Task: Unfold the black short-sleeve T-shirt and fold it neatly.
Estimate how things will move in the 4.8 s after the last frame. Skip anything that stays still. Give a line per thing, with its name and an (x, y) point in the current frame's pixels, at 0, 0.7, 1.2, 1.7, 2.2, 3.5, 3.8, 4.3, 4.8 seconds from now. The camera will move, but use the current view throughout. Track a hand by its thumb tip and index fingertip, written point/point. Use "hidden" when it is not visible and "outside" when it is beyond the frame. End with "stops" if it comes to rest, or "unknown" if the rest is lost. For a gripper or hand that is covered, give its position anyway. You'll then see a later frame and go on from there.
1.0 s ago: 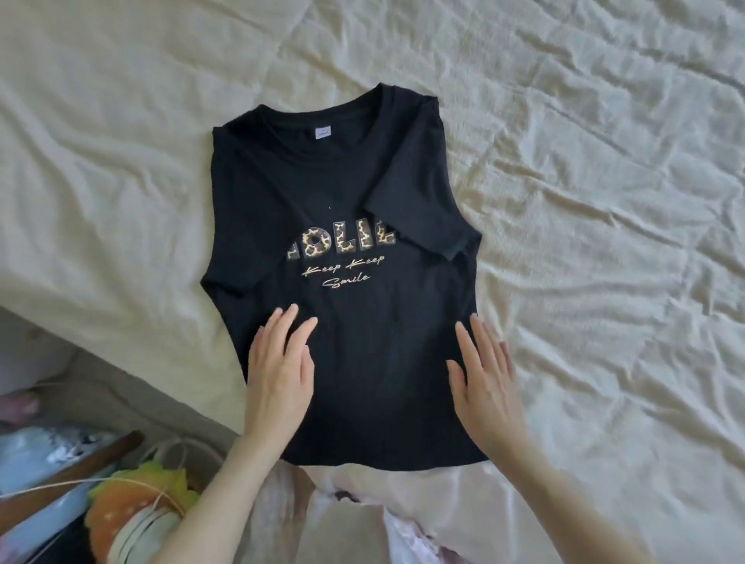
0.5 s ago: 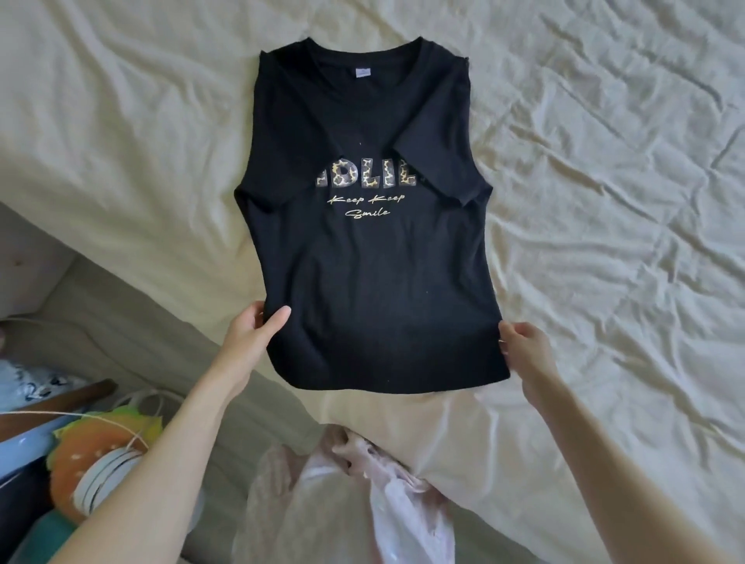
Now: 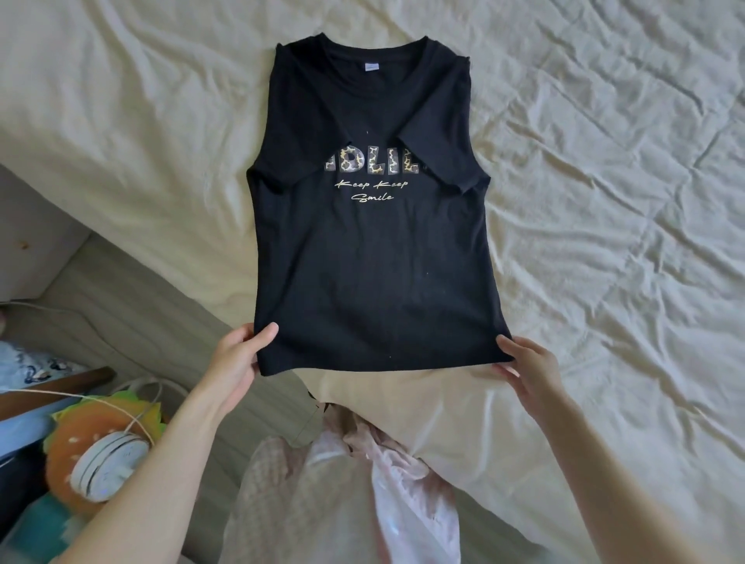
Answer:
black short-sleeve T-shirt: (372, 215) (372, 235) (376, 162) (373, 150) (372, 147) (432, 153) (432, 223) (428, 198) (415, 212)
left hand: (276, 326)/(279, 322) (252, 361)/(256, 370) (228, 123)/(232, 127) (232, 141)/(224, 137) (276, 172)/(273, 172) (381, 220)/(396, 207) (391, 258)/(406, 261) (376, 158)/(362, 152) (370, 199)/(367, 202)
right hand: (497, 341)/(494, 342) (506, 354)/(503, 360) (533, 129)/(530, 136) (505, 125)/(497, 130) (500, 190)/(507, 183) (482, 206)/(496, 210) (493, 273)/(510, 275) (510, 142)/(506, 138) (435, 215)/(434, 189)

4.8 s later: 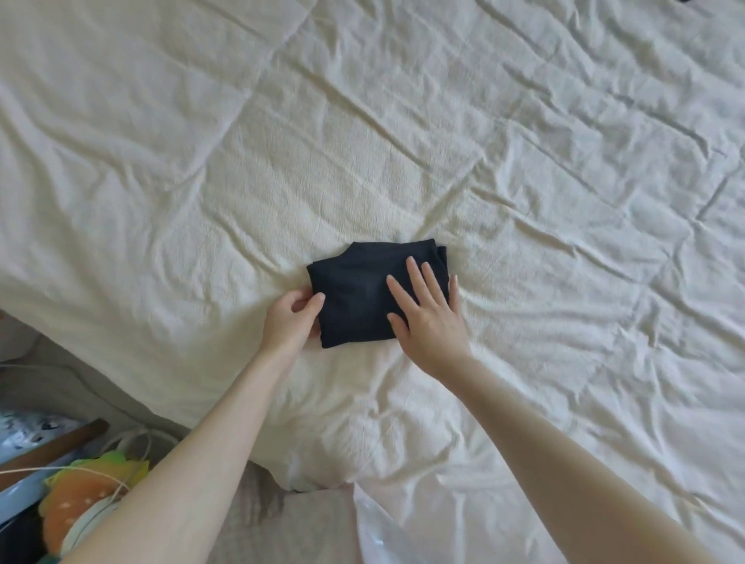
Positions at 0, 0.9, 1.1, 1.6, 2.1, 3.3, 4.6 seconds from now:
black short-sleeve T-shirt: (375, 292) (372, 367) (385, 451) outside outside outside outside
left hand: (318, 292)/(319, 290) (302, 361)/(302, 363) (302, 446)/(301, 438) outside outside outside outside
right hand: (391, 308)/(390, 274) (429, 355)/(426, 346) (466, 473)/(460, 451) outside outside outside outside

